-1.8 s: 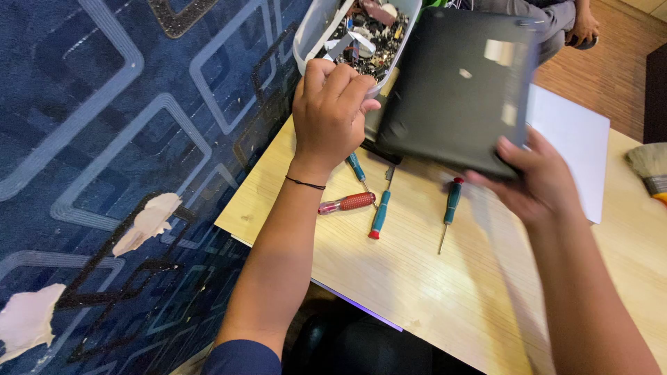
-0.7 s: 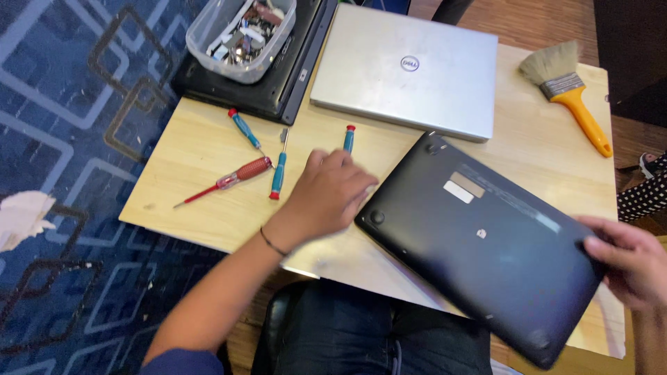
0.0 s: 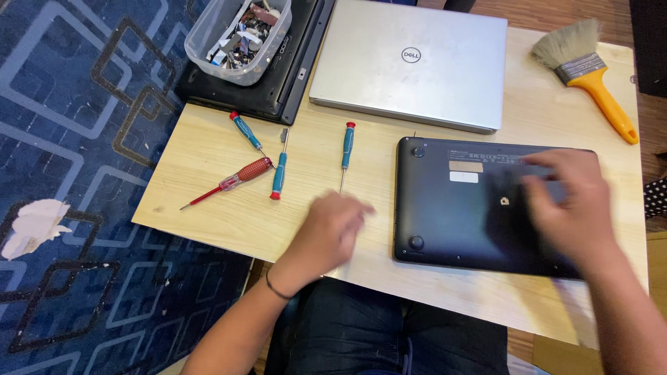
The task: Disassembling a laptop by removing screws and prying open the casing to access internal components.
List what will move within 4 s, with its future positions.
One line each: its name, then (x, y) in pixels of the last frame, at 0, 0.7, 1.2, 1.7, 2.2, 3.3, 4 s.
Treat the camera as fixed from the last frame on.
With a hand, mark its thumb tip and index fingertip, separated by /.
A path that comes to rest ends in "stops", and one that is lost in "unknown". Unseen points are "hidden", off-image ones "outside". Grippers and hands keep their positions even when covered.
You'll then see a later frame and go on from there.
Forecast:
teal precision screwdriver with red cap: (346, 155) (434, 193) (442, 239) (411, 254) (415, 247) hidden hidden
left hand: (349, 221)/(373, 217) (420, 218)/(421, 179) (401, 271)/(422, 223) (403, 269)/(424, 220) (399, 257)/(416, 226) (396, 248)/(407, 250) (415, 259)/(388, 243)
right hand: (529, 179)/(526, 163) (417, 196)/(447, 148) (433, 240)/(450, 203) (407, 240)/(444, 244) (481, 253)/(437, 241) (437, 271)/(400, 264) (438, 249)/(420, 245)

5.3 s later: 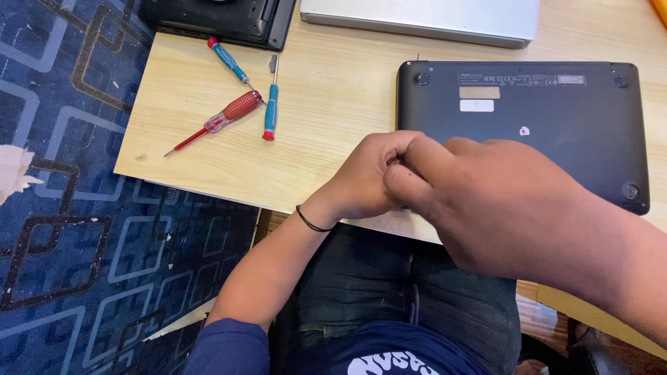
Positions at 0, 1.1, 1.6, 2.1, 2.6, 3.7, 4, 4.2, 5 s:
left hand: (418, 185)/(422, 177) (430, 184)/(405, 177) (423, 187)/(422, 169) (440, 193)/(426, 172) (431, 187)/(426, 160) (407, 188)/(425, 166) (398, 184)/(416, 164) (394, 182)/(410, 164) (397, 198)/(411, 183)
right hand: (452, 208)/(417, 192) (446, 192)/(405, 165) (450, 199)/(397, 187) (465, 200)/(436, 186) (425, 189)/(418, 171) (393, 226)/(375, 144) (399, 221)/(379, 141) (392, 227)/(373, 142) (402, 223)/(383, 142)

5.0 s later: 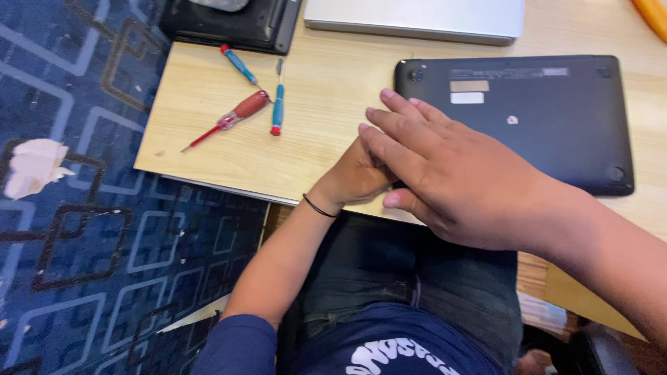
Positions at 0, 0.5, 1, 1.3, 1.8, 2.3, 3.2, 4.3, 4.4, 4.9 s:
left hand: (387, 189)/(400, 175) (392, 172)/(402, 159) (388, 197)/(387, 200) (393, 192)/(402, 184) (419, 180)/(433, 160) (422, 182)/(436, 167) (465, 189)/(460, 188) (473, 186)/(466, 162) (468, 179)/(479, 175) (475, 179)/(468, 170)
right hand: (384, 203)/(364, 132) (380, 196)/(361, 124) (367, 179)/(341, 106) (372, 180)/(347, 110) (497, 193)/(493, 174) (497, 207)/(495, 185) (482, 218)/(454, 173) (470, 180)/(486, 173) (499, 234)/(466, 195) (453, 195)/(487, 178)

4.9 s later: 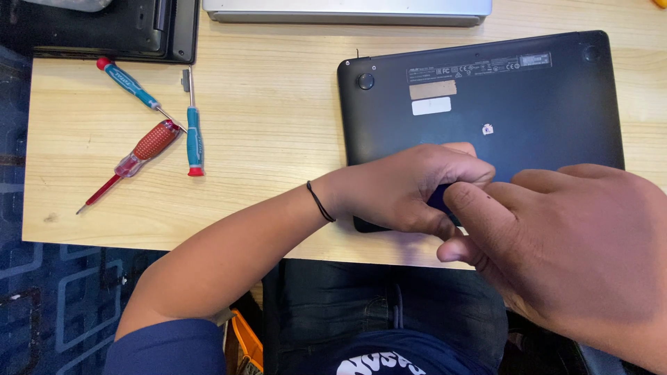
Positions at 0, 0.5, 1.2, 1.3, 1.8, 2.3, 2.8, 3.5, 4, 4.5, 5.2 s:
teal precision screwdriver with red cap: hidden hidden (508, 214) (522, 211) (634, 236) (632, 230) (601, 218) (623, 225) (621, 230) outside outside
left hand: (474, 244)/(459, 213) (460, 232)/(448, 207) (465, 162)/(491, 155) (467, 159)/(490, 154) (464, 160)/(477, 148) (547, 180)/(564, 173) (602, 198)/(615, 201) (598, 218)/(593, 227) (606, 250)/(595, 210) (561, 205)/(597, 198) (541, 216)/(579, 204)
right hand: (441, 241)/(483, 214) (451, 225)/(486, 204) (534, 209)/(522, 203) (556, 206)/(538, 203) (660, 250)/(649, 228) (656, 242)/(642, 227) (612, 229)/(644, 232) (611, 249)/(604, 208) (609, 260)/(596, 211) outside outside

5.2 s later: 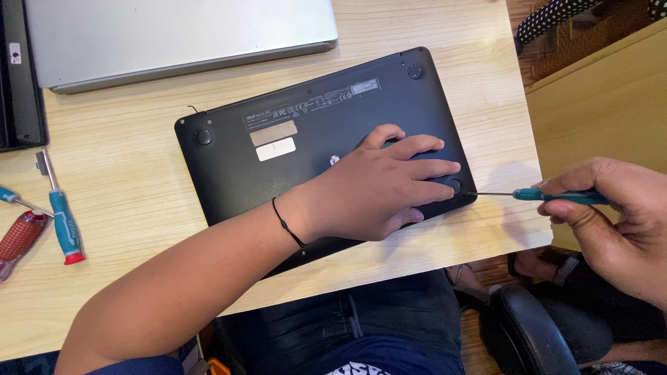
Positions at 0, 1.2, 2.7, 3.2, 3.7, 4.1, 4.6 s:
left hand: (418, 216)/(442, 200) (515, 205)/(511, 188) (532, 222)/(535, 191) (527, 230)/(524, 180) (536, 238)/(538, 195) (559, 224)/(545, 187) (531, 231)/(539, 205)
right hand: (548, 197)/(542, 194) (525, 218)/(519, 180) (532, 208)/(543, 176) (542, 205)/(544, 172) (541, 210)/(544, 180) (540, 210)/(551, 175) (536, 217)/(545, 187)

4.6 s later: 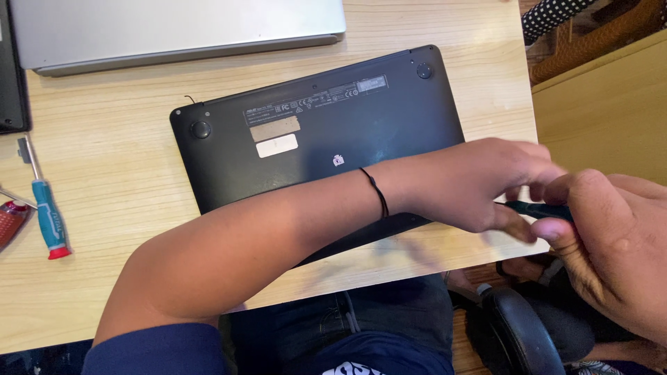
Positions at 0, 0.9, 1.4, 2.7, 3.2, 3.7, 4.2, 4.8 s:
teal precision screwdriver with red cap: (540, 209) (544, 207) (576, 237) (310, 32) (294, 39) (290, 41) (305, 38) (311, 53)
left hand: (537, 241)/(547, 216) (515, 217)/(533, 177) (473, 183)/(480, 198) (78, 168)/(104, 169) (239, 43)/(267, 38) (270, 78)/(291, 67) (278, 73)/(297, 69) (283, 76)/(298, 72)
right hand: (542, 227)/(552, 196) (553, 217)/(563, 199) (650, 247)/(614, 236) (316, 2)/outside (291, 13)/outside (284, 27)/outside (306, 12)/outside (292, 50)/(325, 39)

